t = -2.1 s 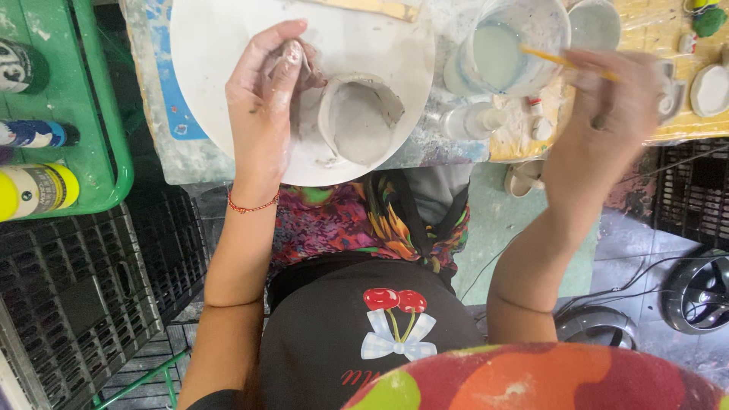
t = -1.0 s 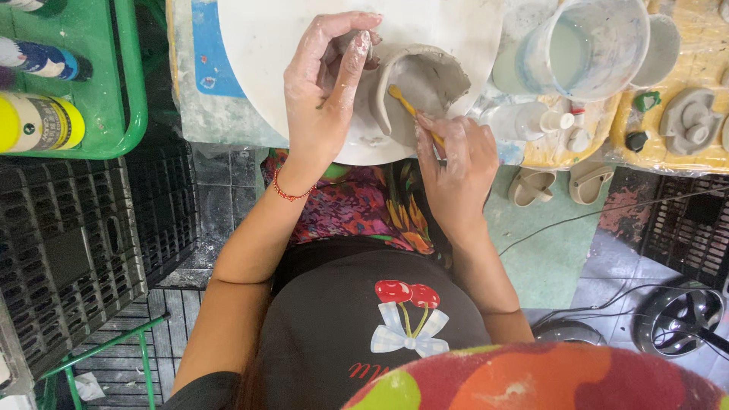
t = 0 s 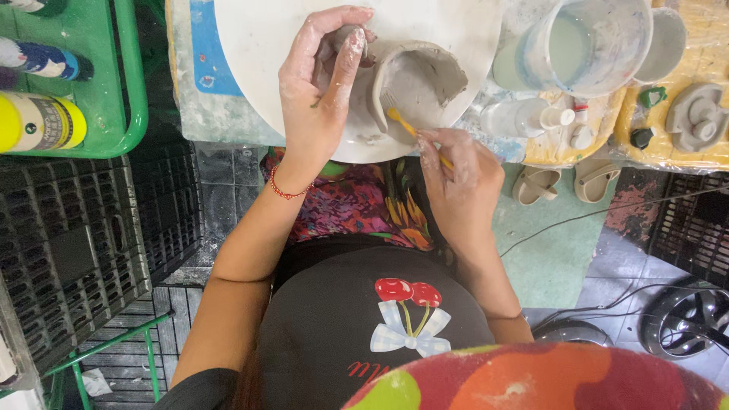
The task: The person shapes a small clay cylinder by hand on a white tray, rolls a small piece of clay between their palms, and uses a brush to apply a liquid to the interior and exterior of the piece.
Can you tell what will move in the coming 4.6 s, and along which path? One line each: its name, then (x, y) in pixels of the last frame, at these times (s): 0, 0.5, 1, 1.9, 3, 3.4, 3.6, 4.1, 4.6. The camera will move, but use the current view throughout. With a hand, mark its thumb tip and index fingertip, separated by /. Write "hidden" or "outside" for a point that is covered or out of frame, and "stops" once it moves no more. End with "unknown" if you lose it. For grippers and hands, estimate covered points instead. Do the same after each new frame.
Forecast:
yellow paintbrush: (419, 138) (418, 129) (428, 123) (431, 119) (441, 114) (446, 131) (440, 139) (426, 125) (427, 154)
small lump of gray clay: (342, 43) (335, 51) (347, 32) (352, 44) (352, 39) (353, 39) (347, 31) (352, 44) (360, 45)
left hand: (356, 44)/(361, 29) (349, 44)/(352, 28) (338, 42)/(329, 19) (340, 39)/outside (334, 38)/outside (334, 40)/outside (332, 40)/outside (338, 41)/outside (347, 45)/outside
right hand: (422, 140)/(428, 133) (423, 134)/(431, 128) (427, 133)/(433, 128) (436, 127)/(441, 123) (444, 128)/(450, 126) (448, 141)/(452, 141) (443, 144)/(448, 146) (433, 142)/(437, 140) (431, 155)/(439, 160)

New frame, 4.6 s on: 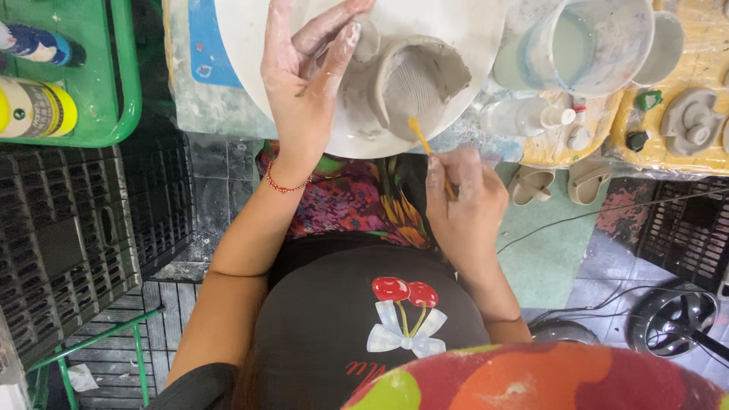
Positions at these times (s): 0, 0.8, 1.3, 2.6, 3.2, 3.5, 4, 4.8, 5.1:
yellow paintbrush: (429, 151) (468, 7) (478, 37) stops
small lump of gray clay: (363, 40) (348, 39) (397, 96) (397, 96) (397, 96) (401, 91) stops
left hand: (352, 38)/outside (336, 41)/outside (394, 124)/(380, 79) (335, 55)/outside (331, 53)/outside (348, 58)/outside (349, 60)/(313, 12) stops
right hand: (432, 153)/(440, 158) (481, 60)/(483, 35) (419, 127)/(449, 102) (408, 138)/(413, 102) (381, 152)/(392, 116) (395, 143)/(408, 100) (387, 138)/(400, 97) (395, 141)/(413, 102) (401, 137)/(414, 98)

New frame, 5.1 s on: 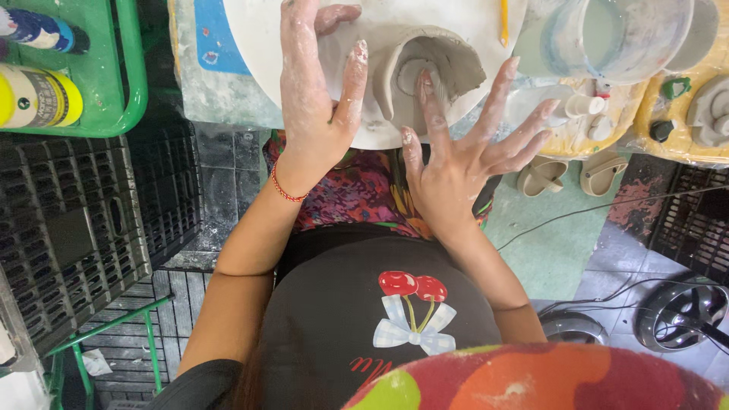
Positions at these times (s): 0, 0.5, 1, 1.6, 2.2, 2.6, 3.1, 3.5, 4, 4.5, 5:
right hand: (411, 128)/(425, 86) (417, 126)/(428, 85) (420, 123)/(425, 92) (426, 121)/(433, 90) (424, 118)/(432, 82) (412, 122)/(428, 80) (405, 109)/(416, 71) (403, 116)/(407, 81) (403, 125)/(406, 93) (408, 137)/(409, 105) (417, 136)/(413, 108)

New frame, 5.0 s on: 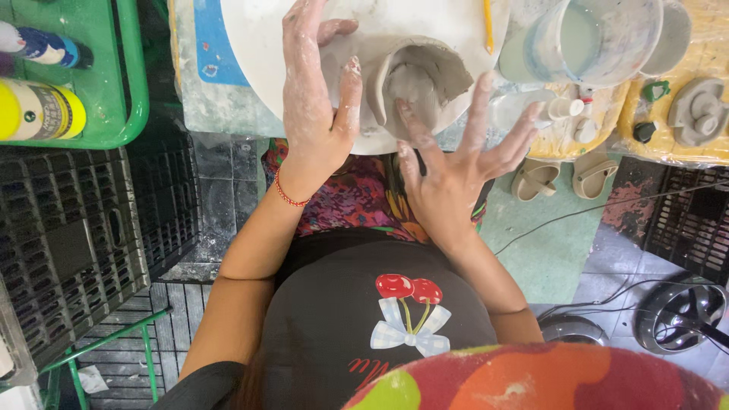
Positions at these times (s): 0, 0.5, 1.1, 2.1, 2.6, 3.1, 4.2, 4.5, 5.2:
yellow paintbrush: (489, 26) (489, 26) (489, 26) (519, 31) (439, 127) (441, 140) (440, 115) (442, 111) (440, 109)
left hand: (353, 62)/(319, 2) (356, 62)/(326, 3) (352, 62)/(324, 3) (349, 68)/(342, 4) (355, 66)/(347, 6) (355, 65)/(348, 6) (344, 75)/(372, 12) (346, 75)/(373, 12) (350, 76)/(375, 12)
right hand: (410, 141)/(405, 115) (409, 147)/(410, 116) (403, 150)/(418, 111) (506, 80)/(514, 59) (446, 145)/(451, 136) (443, 147)/(449, 138) (444, 135)/(452, 122) (447, 131)/(454, 117) (442, 127)/(451, 115)

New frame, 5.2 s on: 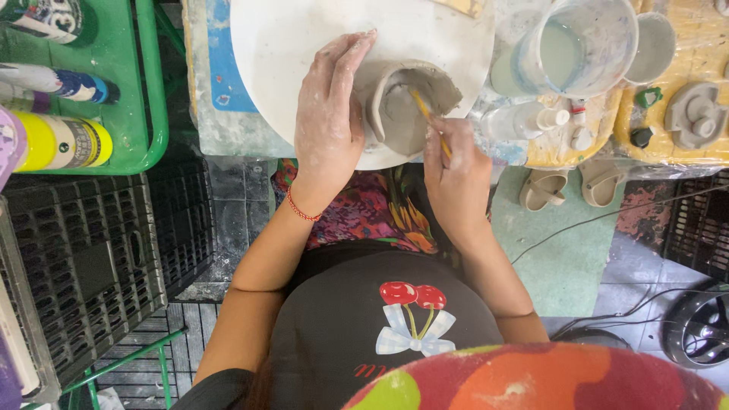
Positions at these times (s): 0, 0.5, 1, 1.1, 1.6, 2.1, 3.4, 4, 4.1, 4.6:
yellow paintbrush: (432, 122) (436, 132) (419, 119) (426, 128) (410, 122) (411, 136) (410, 143) (427, 158) (432, 143) (441, 151)
right hand: (436, 139)/(444, 127) (429, 136)/(437, 124) (426, 135)/(435, 126) (424, 136)/(432, 125) (416, 139)/(425, 129) (404, 141)/(413, 134) (406, 154)/(414, 146) (426, 164)/(432, 155) (428, 154)/(436, 146) (436, 156)/(447, 147)

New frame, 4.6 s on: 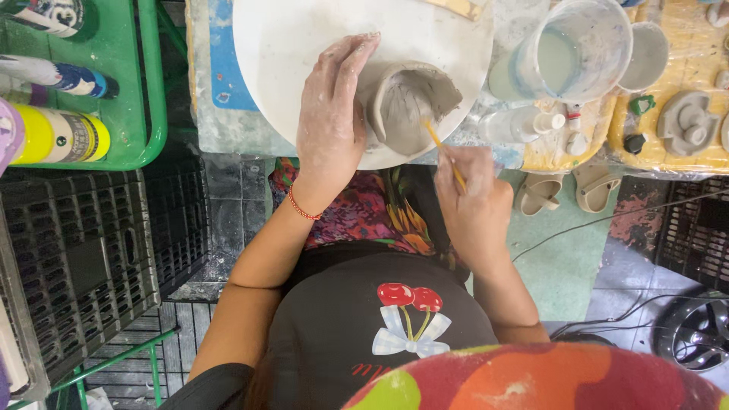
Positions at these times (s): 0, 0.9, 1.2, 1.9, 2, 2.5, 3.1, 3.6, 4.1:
yellow paintbrush: (444, 154) (429, 144) (430, 139) (446, 164) (439, 147) (439, 149) (436, 134) (436, 120) (441, 123)
left hand: (350, 101)/(369, 45) (351, 107)/(373, 41) (351, 109)/(373, 42) (353, 112)/(372, 43) (352, 112)/(372, 45) (353, 100)/(371, 28) (355, 111)/(373, 45) stops
right hand: (439, 159)/(450, 150) (428, 155)/(437, 144) (430, 149)/(441, 138) (441, 167)/(449, 158) (437, 152)/(446, 142) (440, 146)/(451, 138) (437, 141)/(447, 130) (438, 131)/(446, 118) (436, 128)/(445, 118)

